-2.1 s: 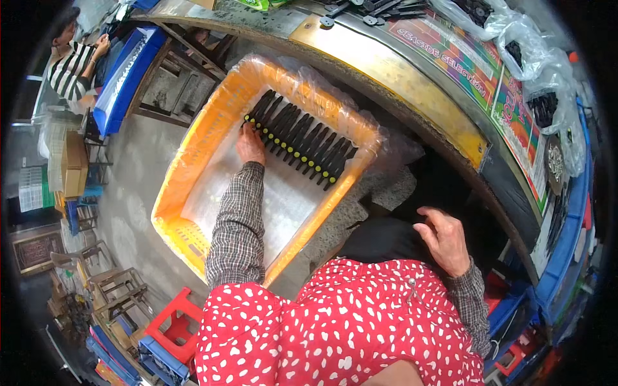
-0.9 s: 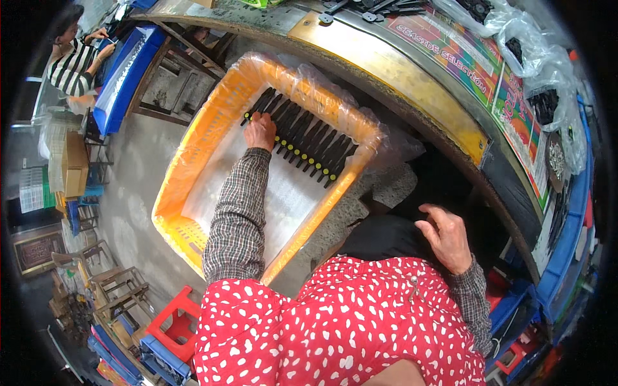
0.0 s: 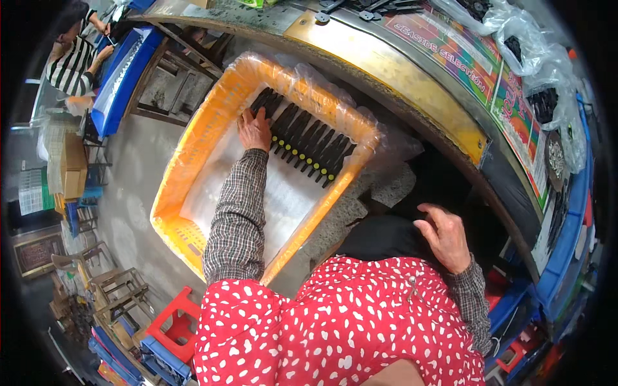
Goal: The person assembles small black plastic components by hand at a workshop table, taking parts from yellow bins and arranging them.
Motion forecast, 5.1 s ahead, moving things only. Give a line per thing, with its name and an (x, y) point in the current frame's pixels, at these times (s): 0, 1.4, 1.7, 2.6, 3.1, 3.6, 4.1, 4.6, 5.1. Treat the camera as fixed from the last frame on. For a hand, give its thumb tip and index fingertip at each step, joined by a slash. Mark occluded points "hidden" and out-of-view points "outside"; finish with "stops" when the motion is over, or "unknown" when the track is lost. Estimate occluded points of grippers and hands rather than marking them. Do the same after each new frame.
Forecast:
left hand: (268, 121)/(263, 109) (270, 148)/(263, 135) (271, 138)/(266, 127) (279, 133)/(274, 124) (279, 134)/(275, 122) (266, 150)/(263, 136) (296, 150)/(298, 144) (412, 108)/(428, 100) (424, 19)/(423, 12)
right hand: (419, 223)/(423, 208) (422, 226)/(427, 211) (422, 225)/(427, 210) (418, 225)/(424, 209) (418, 225)/(423, 209) (425, 223)/(431, 208) (477, 225)/(483, 208) (504, 230)/(512, 214) (522, 239)/(530, 225)

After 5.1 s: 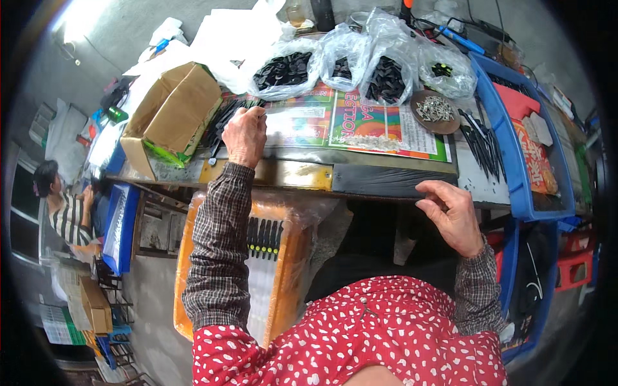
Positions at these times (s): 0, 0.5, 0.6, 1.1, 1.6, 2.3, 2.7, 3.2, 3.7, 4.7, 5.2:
long black plastic clip arm: hidden hidden hidden hidden hidden (256, 125) (290, 141) (355, 165) (372, 179) (367, 192) (377, 209)
small black plastic clip piece: hidden hidden hidden hidden hidden hidden (393, 101) (391, 160) (400, 181) (379, 206) (398, 202)
left hand: (263, 119)/(261, 114) (274, 100)/(272, 98) (257, 94)/(257, 92) (247, 118)/(241, 114) (243, 116)/(241, 115) (258, 129)/(259, 124) (292, 153)/(293, 135) (354, 178)/(354, 163) (373, 193)/(373, 177) (371, 207)/(366, 189) (373, 220)/(372, 210)
right hand: (420, 203)/(422, 186) (426, 189)/(428, 175) (424, 186)/(426, 173) (411, 168)/(412, 156) (392, 107)/(395, 103) (392, 100)/(396, 95) (396, 106)/(394, 98) (392, 166)/(389, 153) (397, 188)/(396, 177) (382, 213)/(380, 201) (402, 207)/(400, 195)

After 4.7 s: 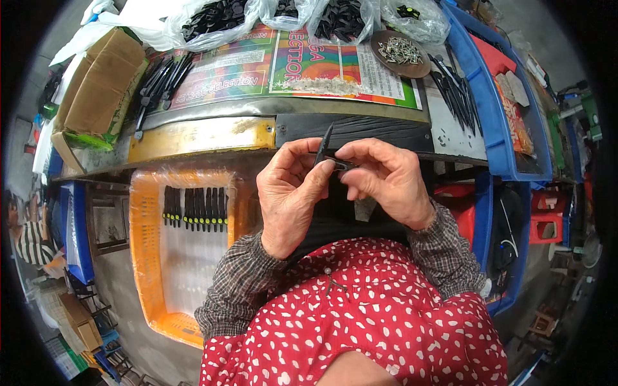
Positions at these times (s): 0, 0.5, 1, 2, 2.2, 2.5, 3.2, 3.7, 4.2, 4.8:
long black plastic clip arm: (323, 147) (338, 167) (340, 186) (342, 187) (342, 188) (340, 189) stops
small black plastic clip piece: (340, 164) (365, 158) (360, 176) (356, 183) (355, 185) (353, 186) (350, 189) stops
left hand: (331, 165)/(322, 144) (334, 182)/(332, 169) (334, 193)/(332, 183) (333, 196)/(336, 185) (333, 195)/(335, 184) (332, 195)/(334, 186) (329, 198)/(331, 189) stops
right hand: (345, 172)/(341, 157) (371, 165)/(368, 149) (367, 179)/(362, 167) (361, 188)/(355, 178) (359, 186)/(356, 178) (357, 187)/(355, 180) (354, 191)/(352, 185) (353, 193)/(350, 188) (353, 195)/(349, 187) (346, 191)/(343, 184)

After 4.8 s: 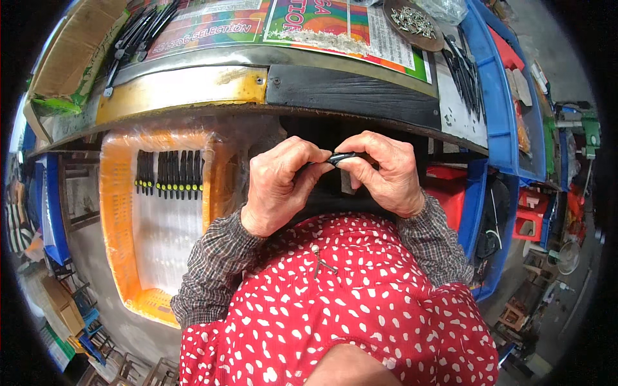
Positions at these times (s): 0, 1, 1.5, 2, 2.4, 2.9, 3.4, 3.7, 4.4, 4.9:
long black plastic clip arm: (330, 159) (270, 57) (269, 26) (274, 32) (278, 34) (284, 21) stops
small black plastic clip piece: (344, 156) (313, 49) (300, 27) (303, 34) (278, 48) (279, 42) stops
long black plastic clip arm: (113, 74) (113, 74) (113, 74) (113, 74) (113, 74) (113, 74) (112, 74) (118, 69) (131, 81) (293, 128)
small black plastic clip piece: hidden hidden hidden hidden hidden hidden outside (358, 3) (384, 62) (375, 113)
left hand: (324, 168)/(322, 158) (263, 72)/(263, 58) (256, 33)/(258, 25) (251, 35)/(263, 27) (269, 27)/(285, 21) (196, 46)/(207, 35) (111, 76)/(107, 73) (121, 73)/(113, 78) (128, 101)/(123, 92) (273, 142)/(272, 129)
right hand: (343, 162)/(340, 153) (355, 87)/(360, 62) (363, 80)/(364, 66) (365, 79)/(366, 71) (370, 44)/(370, 39) (357, 1)/(367, 1) (367, 1)/outside (368, 4)/(355, 1) (381, 68)/(371, 49) (366, 130)/(368, 103)

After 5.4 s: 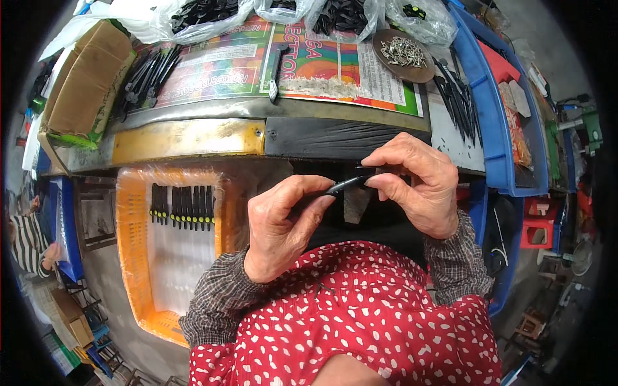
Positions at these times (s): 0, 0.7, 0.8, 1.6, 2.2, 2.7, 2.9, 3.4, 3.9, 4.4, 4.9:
long black plastic clip arm: (335, 188) (337, 195) (337, 195) (339, 195) (337, 198) (337, 194) (336, 196) (336, 195) (336, 194) (325, 195) (275, 111)
small black plastic clip piece: (362, 177) (353, 189) (353, 189) (353, 191) (349, 195) (349, 191) (347, 193) (347, 192) (348, 191) (341, 191) (297, 118)
left hand: (324, 200)/(327, 187) (323, 205)/(330, 191) (323, 206)/(330, 191) (321, 206)/(331, 192) (325, 205)/(330, 194) (327, 202)/(328, 192) (325, 203)/(326, 195) (326, 203)/(326, 195) (327, 202)/(326, 194) (318, 204)/(322, 193) (249, 119)/(268, 103)
right hand: (368, 185)/(368, 161) (352, 200)/(352, 182) (352, 200)/(352, 182) (351, 200)/(351, 187) (350, 202)/(348, 188) (350, 198)/(350, 185) (347, 200)/(346, 187) (345, 198)/(344, 186) (342, 204)/(343, 187) (332, 200)/(335, 189) (347, 155)/(346, 126)

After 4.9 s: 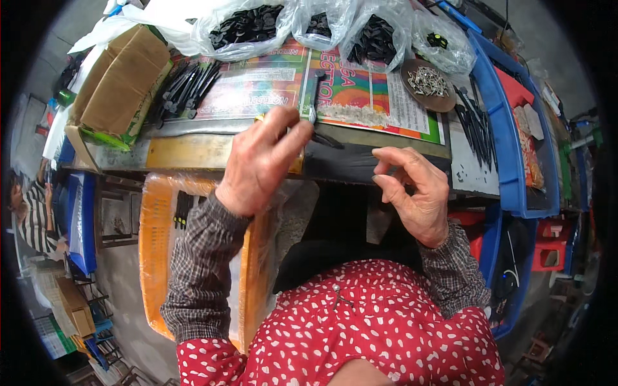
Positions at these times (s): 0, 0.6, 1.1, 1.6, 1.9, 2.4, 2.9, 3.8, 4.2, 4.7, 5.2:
long black plastic clip arm: (314, 136) (295, 91) stops
small black plastic clip piece: (333, 144) (292, 114) stops
long black plastic clip arm: hidden hidden hidden (218, 86) (219, 85) (266, 105) (307, 133) (371, 181) (376, 188) (374, 207) (374, 209)
small black plastic clip piece: hidden hidden hidden hidden hidden (384, 52) (391, 87) (387, 196) (381, 209) (396, 200) (389, 206)
left hand: (289, 141)/(308, 128) (258, 97)/(270, 82) (210, 82)/(200, 82) (213, 95)/(205, 94) (213, 95)/(207, 95) (257, 121)/(256, 108) (296, 150)/(300, 139) (362, 200)/(362, 189) (367, 205)/(367, 194) (362, 215)/(364, 205) (358, 218)/(367, 210)
right hand: (376, 180)/(376, 153) (380, 179)/(378, 165) (378, 164)/(377, 154) (392, 63)/(390, 59) (386, 54)/(386, 54) (382, 61)/(382, 50) (391, 99)/(384, 85) (390, 201)/(387, 187) (382, 216)/(384, 200) (398, 206)/(400, 191) (390, 212)/(388, 202)

